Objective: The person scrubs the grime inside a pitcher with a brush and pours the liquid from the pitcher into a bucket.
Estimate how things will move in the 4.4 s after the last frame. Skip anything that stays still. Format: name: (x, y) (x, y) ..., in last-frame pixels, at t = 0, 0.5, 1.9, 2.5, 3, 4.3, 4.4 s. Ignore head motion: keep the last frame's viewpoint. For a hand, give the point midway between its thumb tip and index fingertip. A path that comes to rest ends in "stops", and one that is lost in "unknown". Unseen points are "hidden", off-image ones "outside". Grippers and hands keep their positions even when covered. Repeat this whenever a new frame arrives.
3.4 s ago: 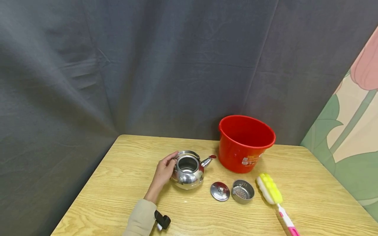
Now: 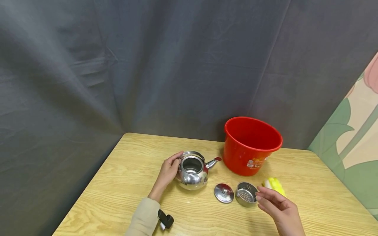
right hand: (261, 191) (248, 178) (231, 170) (225, 167) (222, 164) (216, 165) (216, 165)

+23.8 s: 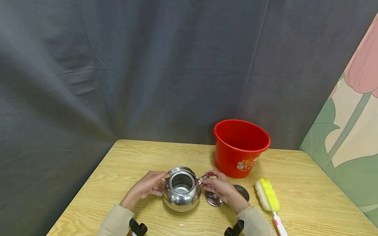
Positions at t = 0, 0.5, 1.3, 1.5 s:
right hand: (207, 177) (206, 177) (211, 174) (215, 173)

